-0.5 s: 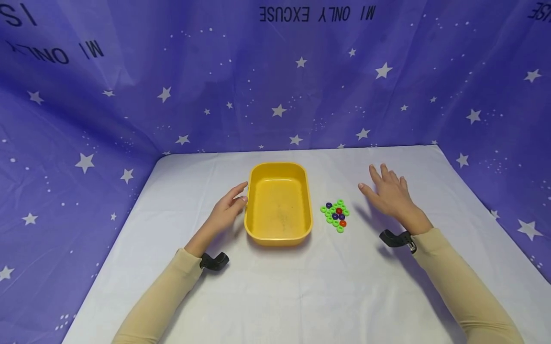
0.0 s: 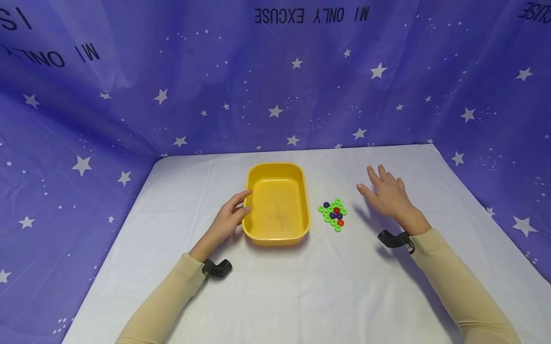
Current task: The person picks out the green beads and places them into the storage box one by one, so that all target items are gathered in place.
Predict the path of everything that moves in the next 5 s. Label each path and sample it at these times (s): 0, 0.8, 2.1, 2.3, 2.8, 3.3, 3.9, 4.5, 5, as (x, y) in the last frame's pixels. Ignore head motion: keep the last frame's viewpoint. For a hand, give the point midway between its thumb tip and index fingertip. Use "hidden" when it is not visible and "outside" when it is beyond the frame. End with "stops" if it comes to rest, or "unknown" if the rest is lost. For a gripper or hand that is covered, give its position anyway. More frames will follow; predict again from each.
green ring bead: (343, 211) (343, 211) (344, 208) (345, 206) (345, 203) (346, 199) (326, 190) (285, 191) (263, 201)
right hand: (364, 176) (348, 195) (344, 210) (344, 208) (345, 204) (346, 199) (324, 191) (284, 192) (261, 204)

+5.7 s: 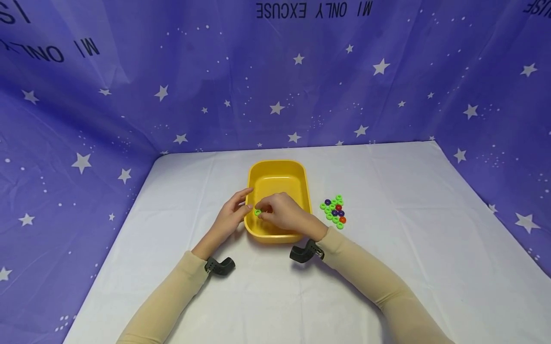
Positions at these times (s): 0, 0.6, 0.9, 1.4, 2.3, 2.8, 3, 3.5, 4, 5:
green ring bead: (257, 212) (261, 225) (262, 227) stops
right hand: (256, 214) (260, 227) (261, 229) (261, 229) (305, 187) (338, 185) (343, 189) (338, 195) (339, 195) (342, 197)

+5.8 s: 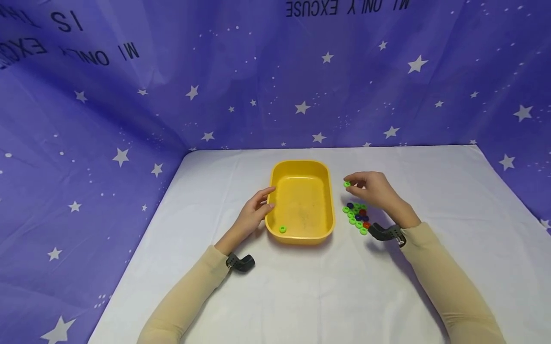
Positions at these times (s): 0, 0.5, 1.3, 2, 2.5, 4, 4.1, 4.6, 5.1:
green ring bead: (347, 184) (316, 186) (286, 205) (282, 215) (285, 220) stops
right hand: (346, 185) (314, 187) (285, 208) (281, 216) (283, 221) (286, 210) (289, 206) (327, 189) (359, 194)

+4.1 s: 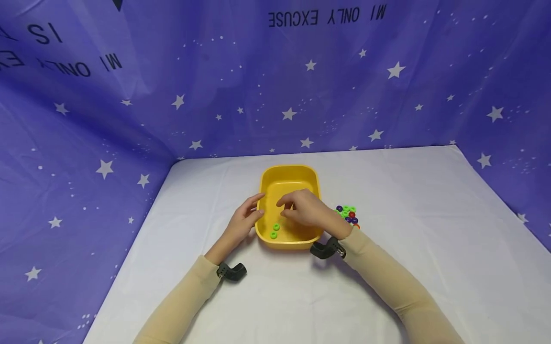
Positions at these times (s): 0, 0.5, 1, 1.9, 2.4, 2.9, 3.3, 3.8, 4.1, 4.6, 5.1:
green ring bead: (352, 209) (352, 209) (352, 209) (352, 209) (352, 209) (351, 209) (352, 208) (351, 201) (345, 193) (315, 191) (289, 200)
right hand: (279, 211) (315, 193) (347, 196) (353, 207) (353, 209) (353, 210) (353, 210) (352, 203) (345, 194) (314, 191) (289, 202)

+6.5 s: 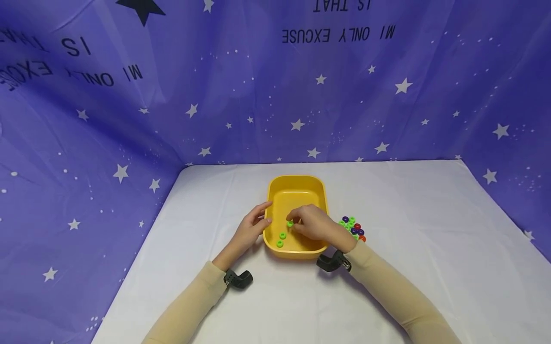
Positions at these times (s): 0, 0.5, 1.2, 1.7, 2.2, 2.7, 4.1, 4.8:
right hand: (288, 225) (288, 226) (286, 225) (286, 223) (287, 222) (284, 223) (288, 229) (352, 204)

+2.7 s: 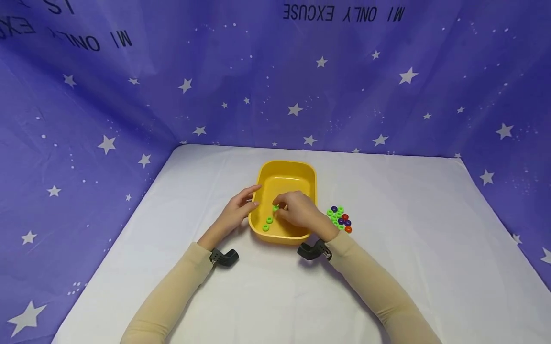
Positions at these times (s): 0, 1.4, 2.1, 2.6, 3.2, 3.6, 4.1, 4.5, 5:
right hand: (273, 210) (277, 217) (344, 196) (351, 207) (350, 210) stops

